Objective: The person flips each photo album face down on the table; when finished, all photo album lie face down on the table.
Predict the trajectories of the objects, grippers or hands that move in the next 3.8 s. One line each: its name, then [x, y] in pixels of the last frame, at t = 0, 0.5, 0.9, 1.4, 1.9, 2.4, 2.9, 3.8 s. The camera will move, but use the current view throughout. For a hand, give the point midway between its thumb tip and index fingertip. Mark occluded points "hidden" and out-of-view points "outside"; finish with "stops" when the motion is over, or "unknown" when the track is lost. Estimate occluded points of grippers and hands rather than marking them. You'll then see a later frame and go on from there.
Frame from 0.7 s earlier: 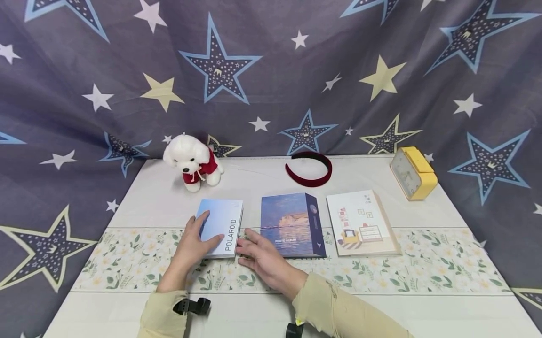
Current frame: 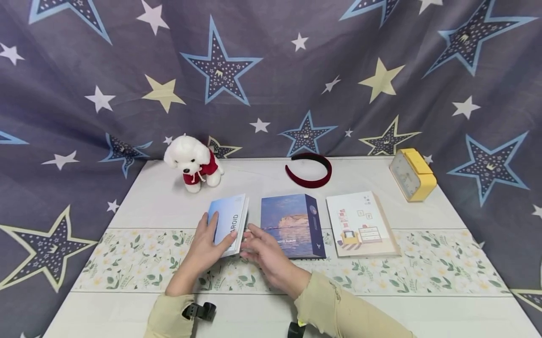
left hand: [220, 221] [227, 218] [228, 218] [224, 216] [213, 216] [203, 217] [204, 220] [218, 234]
right hand: [243, 232] [236, 227] [234, 226] [229, 234] [228, 240] [229, 239] stops

